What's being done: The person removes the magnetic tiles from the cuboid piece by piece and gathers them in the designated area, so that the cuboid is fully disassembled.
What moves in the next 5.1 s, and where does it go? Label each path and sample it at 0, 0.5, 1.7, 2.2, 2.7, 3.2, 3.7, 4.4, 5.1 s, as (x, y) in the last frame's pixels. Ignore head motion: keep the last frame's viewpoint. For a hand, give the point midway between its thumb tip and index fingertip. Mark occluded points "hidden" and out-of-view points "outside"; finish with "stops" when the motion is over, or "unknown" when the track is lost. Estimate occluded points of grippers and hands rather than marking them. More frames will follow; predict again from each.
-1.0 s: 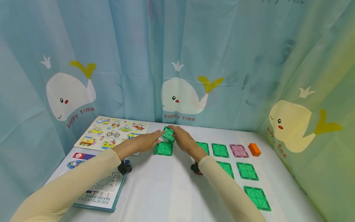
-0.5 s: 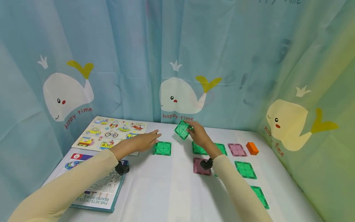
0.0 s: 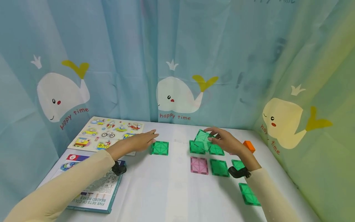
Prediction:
green square magnetic tile: (203, 140) (220, 178) (230, 195) (225, 199) stops
green square magnetic tile: (160, 148) (160, 148) (160, 148) (160, 148) (160, 148) (160, 148) (162, 146) (173, 147) (200, 178)
right hand: (213, 136) (225, 170) (230, 187) (204, 163) (178, 147) (170, 147) (170, 143) (182, 141) (208, 170)

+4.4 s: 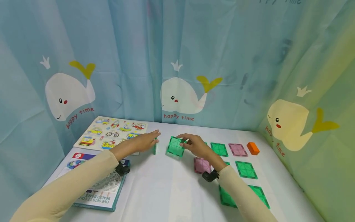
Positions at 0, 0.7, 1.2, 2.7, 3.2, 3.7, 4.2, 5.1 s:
green square magnetic tile: (176, 147) (204, 178) (206, 188) (201, 192) stops
green square magnetic tile: (155, 147) (155, 147) (155, 147) (155, 148) (156, 146) (160, 146) (173, 153) (205, 209)
right hand: (185, 141) (212, 170) (212, 182) (163, 147) (161, 145) (170, 149) (183, 154) (215, 211)

